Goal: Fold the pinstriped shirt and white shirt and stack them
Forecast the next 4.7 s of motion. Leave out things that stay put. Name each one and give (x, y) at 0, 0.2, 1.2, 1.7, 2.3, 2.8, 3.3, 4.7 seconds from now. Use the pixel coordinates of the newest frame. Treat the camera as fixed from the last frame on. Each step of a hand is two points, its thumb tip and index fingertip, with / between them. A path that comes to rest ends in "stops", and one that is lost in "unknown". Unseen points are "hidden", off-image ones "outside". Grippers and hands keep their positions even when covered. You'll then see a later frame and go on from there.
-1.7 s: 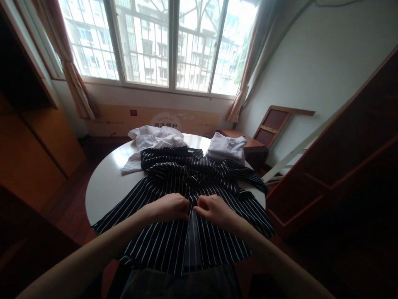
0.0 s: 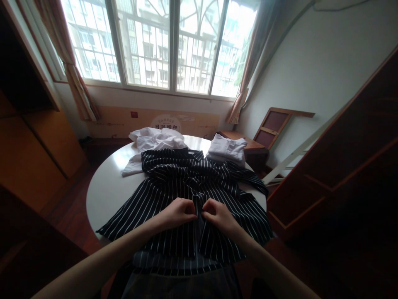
left hand: (197, 217)/(194, 218) (196, 217)/(195, 218) (193, 216)/(193, 214) (193, 217)/(195, 215) (195, 216)/(194, 212) (198, 215)/(199, 216) (199, 216)/(198, 218) (157, 181)/(157, 168)
right hand: (203, 214)/(202, 212) (200, 215)/(198, 212) (201, 210)/(200, 207) (198, 215)/(199, 208) (200, 214)/(200, 212) (199, 213)/(205, 211) (201, 211)/(207, 209) (214, 196)/(214, 180)

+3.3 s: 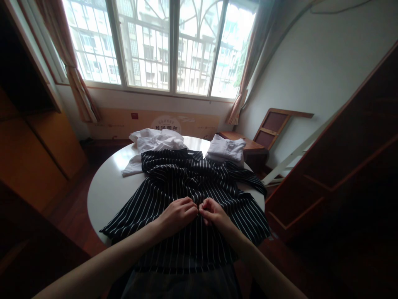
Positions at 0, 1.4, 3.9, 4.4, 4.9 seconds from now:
black pinstriped shirt: (190, 200) (188, 207) (197, 210) (194, 216) (195, 215)
left hand: (197, 214)/(196, 217) (156, 181)/(156, 168) (152, 218)/(164, 203) unknown
right hand: (199, 210)/(204, 208) (212, 195)/(212, 180) (214, 183)/(219, 170) (233, 165)/(230, 168) (263, 135)/(261, 135)

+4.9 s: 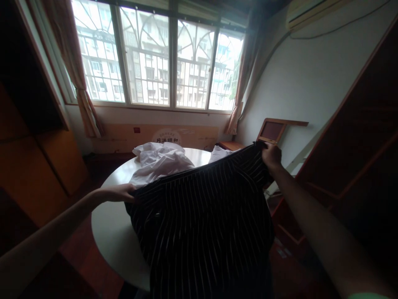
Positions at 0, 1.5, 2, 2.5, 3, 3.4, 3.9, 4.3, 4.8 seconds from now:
black pinstriped shirt: (202, 228) (184, 242) (189, 244) (194, 221) (190, 226) (187, 232) (189, 231) stops
left hand: (135, 177)/(139, 184) (144, 199)/(145, 196) (135, 191)/(132, 192) (150, 169)/(148, 165) (153, 187)/(152, 178) (136, 227)/(131, 234) (123, 191)/(132, 191) (164, 217)/(166, 203) (156, 206)/(158, 193)
right hand: (261, 146)/(259, 146) (225, 195)/(234, 204) (255, 199)/(251, 199) (240, 171)/(240, 170) (204, 191)/(203, 182) (202, 193)/(200, 185) (199, 193)/(199, 186) (199, 189)/(198, 185) (203, 192)/(203, 191)

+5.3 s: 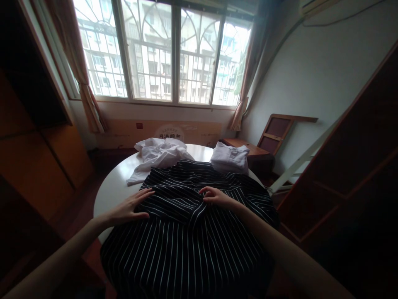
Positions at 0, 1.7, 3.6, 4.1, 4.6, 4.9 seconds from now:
left hand: (148, 211)/(154, 191) (166, 186)/(160, 179) unknown
right hand: (203, 201)/(200, 195) (278, 199)/(275, 200) (304, 187)/(298, 186) (253, 219)/(247, 206) (269, 212)/(265, 214) (226, 243)/(219, 232)

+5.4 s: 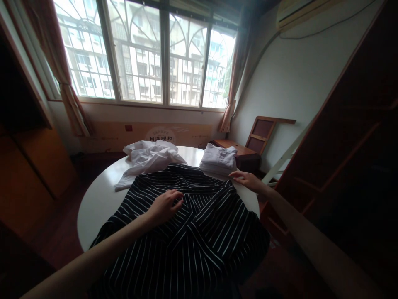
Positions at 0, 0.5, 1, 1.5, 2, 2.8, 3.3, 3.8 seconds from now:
black pinstriped shirt: (182, 228) (177, 225) (177, 227) (179, 228) (180, 227) (173, 226) (173, 226) (174, 229)
left hand: (181, 201)/(184, 197) (218, 257)/(223, 256) (195, 211)/(196, 205) (189, 214)/(193, 212) (152, 176)/(147, 176) (138, 179)/(129, 177) (142, 188)/(146, 183) (139, 205)/(137, 195)
right hand: (232, 180)/(228, 178) (229, 170)/(227, 172) (236, 196)/(235, 190) (253, 211)/(249, 209) (222, 180)/(222, 177) (199, 176)/(201, 171) (170, 181)/(165, 166) (162, 181)/(159, 183)

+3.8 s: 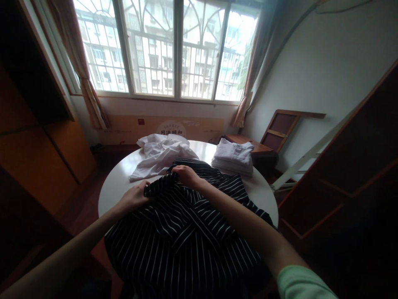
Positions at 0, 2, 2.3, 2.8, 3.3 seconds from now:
black pinstriped shirt: (188, 224) (186, 204) (183, 206) (187, 211) (188, 212)
left hand: (154, 197)/(152, 187) (153, 140)/(153, 140) (138, 162)/(128, 158) (132, 169)/(133, 166) outside/(205, 261)
right hand: (176, 175)/(173, 177) (227, 147)/(230, 143) (228, 166)/(228, 156) (248, 216)/(244, 202) (238, 264)/(227, 257)

